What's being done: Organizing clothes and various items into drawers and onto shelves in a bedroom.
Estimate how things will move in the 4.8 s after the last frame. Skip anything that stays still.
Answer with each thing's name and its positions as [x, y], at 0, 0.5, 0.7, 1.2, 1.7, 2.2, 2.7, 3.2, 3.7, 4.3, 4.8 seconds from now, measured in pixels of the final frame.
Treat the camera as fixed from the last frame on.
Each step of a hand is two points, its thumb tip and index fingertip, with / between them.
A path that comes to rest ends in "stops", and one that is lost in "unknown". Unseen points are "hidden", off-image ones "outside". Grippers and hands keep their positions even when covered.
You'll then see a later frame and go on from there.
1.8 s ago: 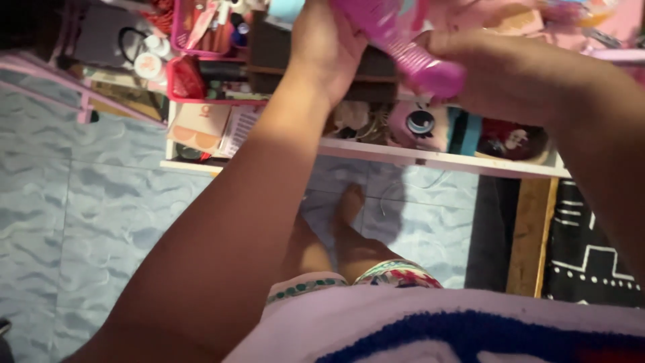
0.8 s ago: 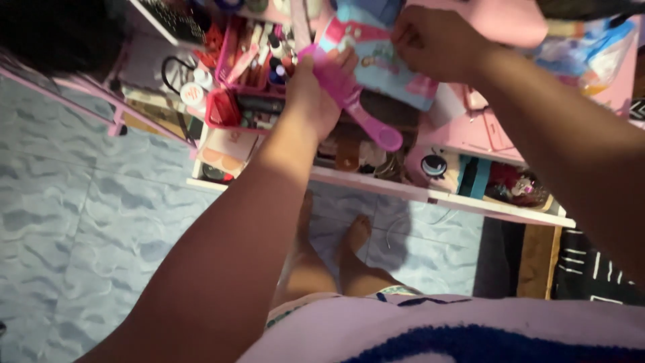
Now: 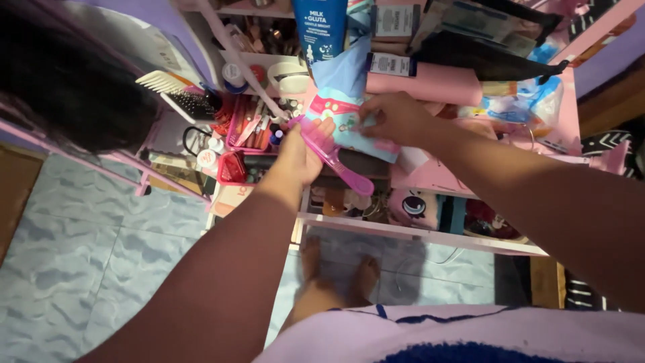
pink hairbrush: [331, 157] [312, 173] [309, 174] [298, 170] [287, 183] [299, 180] [294, 179] [293, 181] [293, 180] [291, 175] [284, 177]
blue and pink wet wipes pack: [351, 128] [335, 139] [319, 138] [291, 145] [285, 150] [293, 140] [256, 126] [238, 126] [225, 124] [192, 114] [201, 114]
left hand: [300, 121]/[320, 118] [283, 137]/[302, 135] [282, 136]/[297, 136] [273, 131]/[282, 135] [262, 138]/[281, 144] [276, 138]/[298, 142] [278, 130]/[295, 137] [297, 135]/[301, 139] [294, 130]/[297, 138] [288, 128]/[297, 126] [299, 138]/[297, 134]
right hand: [366, 135]/[358, 120] [338, 142]/[337, 139] [326, 146]/[327, 142] [316, 147]/[315, 142] [381, 149]/[379, 144] [372, 128]/[374, 124] [340, 148]/[337, 138] [315, 146]/[313, 141] [313, 142]/[307, 130] [307, 139]/[306, 130] [316, 68]/[307, 74]

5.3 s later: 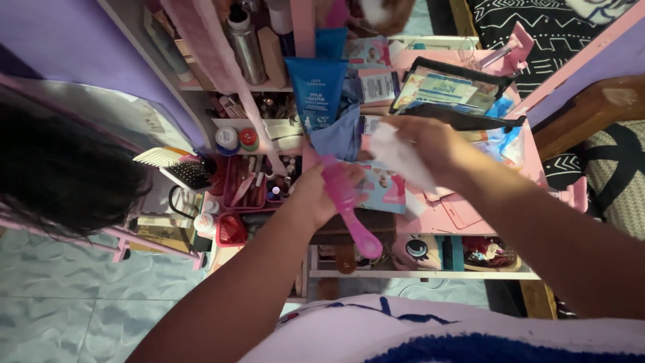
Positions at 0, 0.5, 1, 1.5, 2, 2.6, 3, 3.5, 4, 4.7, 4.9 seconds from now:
pink hairbrush: [348, 210] [357, 209] [355, 203] [337, 211] [295, 206] [187, 138] [194, 138] [219, 153] [183, 147] [259, 139] [259, 139]
white wet wipe: [400, 156] [347, 202] [389, 201] [383, 215] [348, 189] [321, 194] [322, 192] [320, 173] [333, 185] [471, 216] [472, 195]
left hand: [324, 162]/[344, 166] [339, 162]/[346, 167] [324, 153]/[346, 156] [310, 153]/[328, 160] [273, 171]/[284, 160] [194, 140]/[187, 127] [213, 138]/[210, 131] [231, 158]/[229, 158] [215, 158]/[192, 141] [420, 195]/[409, 199] [472, 192]/[460, 201]
right hand: [400, 132]/[380, 121] [357, 211]/[353, 206] [380, 186]/[374, 174] [386, 190]/[366, 190] [340, 168]/[330, 172] [315, 174]/[307, 174] [317, 175]/[310, 174] [316, 154]/[310, 153] [331, 170]/[324, 168] [470, 200]/[459, 202] [469, 178]/[470, 183]

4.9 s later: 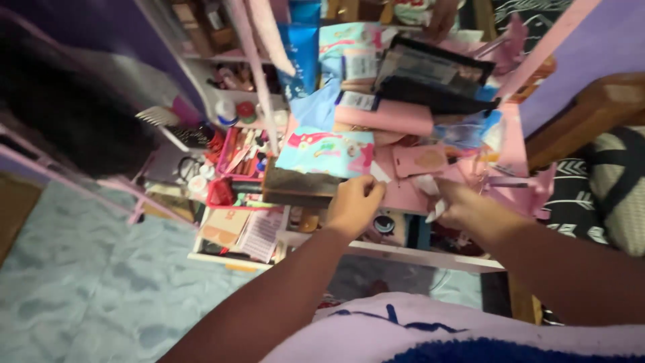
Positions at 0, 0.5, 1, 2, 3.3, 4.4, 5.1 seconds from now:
white wet wipe: [430, 197] [432, 187] [439, 182] [403, 190] [461, 144] [427, 158] [431, 187]
pink ID holder back plate: [421, 160] [421, 160] [421, 160] [411, 171] [412, 188] [408, 181] [395, 177]
left hand: [383, 184]/[378, 193] [392, 192]/[392, 199] [391, 178]/[398, 187] [381, 176]/[404, 179] [386, 184]/[407, 188] [389, 177]/[408, 180] [375, 176]/[392, 177]
right hand: [430, 180]/[430, 185] [434, 183]/[431, 185] [439, 177]/[431, 174] [413, 206]/[404, 188] [467, 137]/[462, 121] [435, 169]/[420, 156] [426, 180]/[421, 174]

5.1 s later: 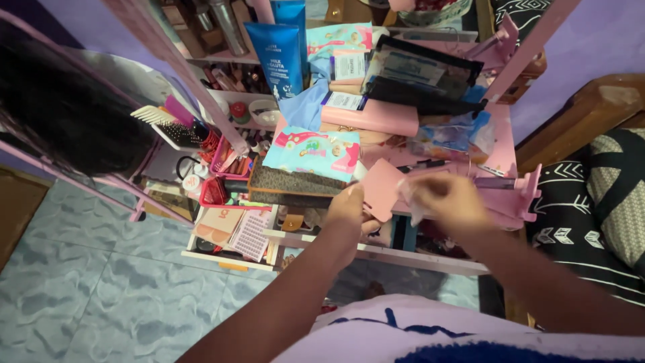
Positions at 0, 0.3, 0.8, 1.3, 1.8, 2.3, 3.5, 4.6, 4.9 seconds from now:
white wet wipe: [413, 200] [405, 177] [388, 175] [376, 205] [392, 152] [392, 183] [434, 210] [417, 179] [417, 179]
pink ID holder back plate: [382, 189] [384, 184] [389, 196] [378, 180] [385, 191] [388, 178] [373, 188] [316, 170] [347, 174]
purple and white ID card: [345, 101] [345, 101] [345, 101] [345, 101] [345, 101] [345, 101] [345, 101] [370, 117] [369, 152]
left hand: [360, 186]/[377, 188] [364, 181]/[385, 180] [368, 182]/[390, 186] [353, 178]/[375, 183] [362, 185]/[380, 183] [361, 171]/[382, 181] [370, 190]/[369, 186] [308, 145]/[326, 163] [329, 148]/[370, 158]
right hand: [409, 193]/[404, 186] [405, 174]/[400, 167] [393, 189]/[388, 176] [389, 213]/[375, 201] [388, 170]/[385, 157] [405, 187]/[405, 164] [428, 209]/[431, 210] [397, 125]/[394, 111] [410, 131]/[393, 115]

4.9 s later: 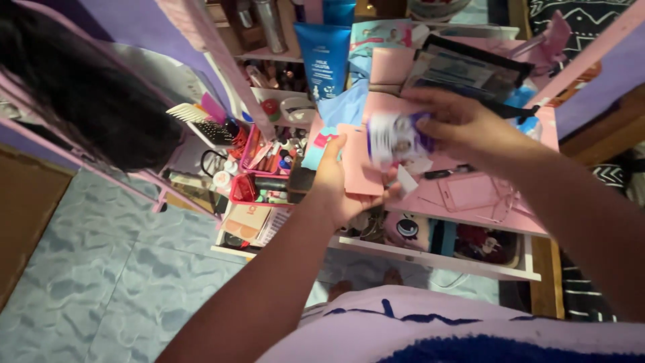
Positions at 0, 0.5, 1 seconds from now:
pink ID holder back plate: [360, 161] [404, 157] [409, 163]
purple and white ID card: [399, 138] [416, 190] [429, 196]
pink ID holder frame: [469, 192] [469, 192] [501, 201]
left hand: [341, 135]/[382, 145] [409, 186]/[429, 176] [411, 184]/[426, 186]
right hand: [425, 115]/[407, 100] [488, 138]/[487, 131] [488, 224]/[465, 184]

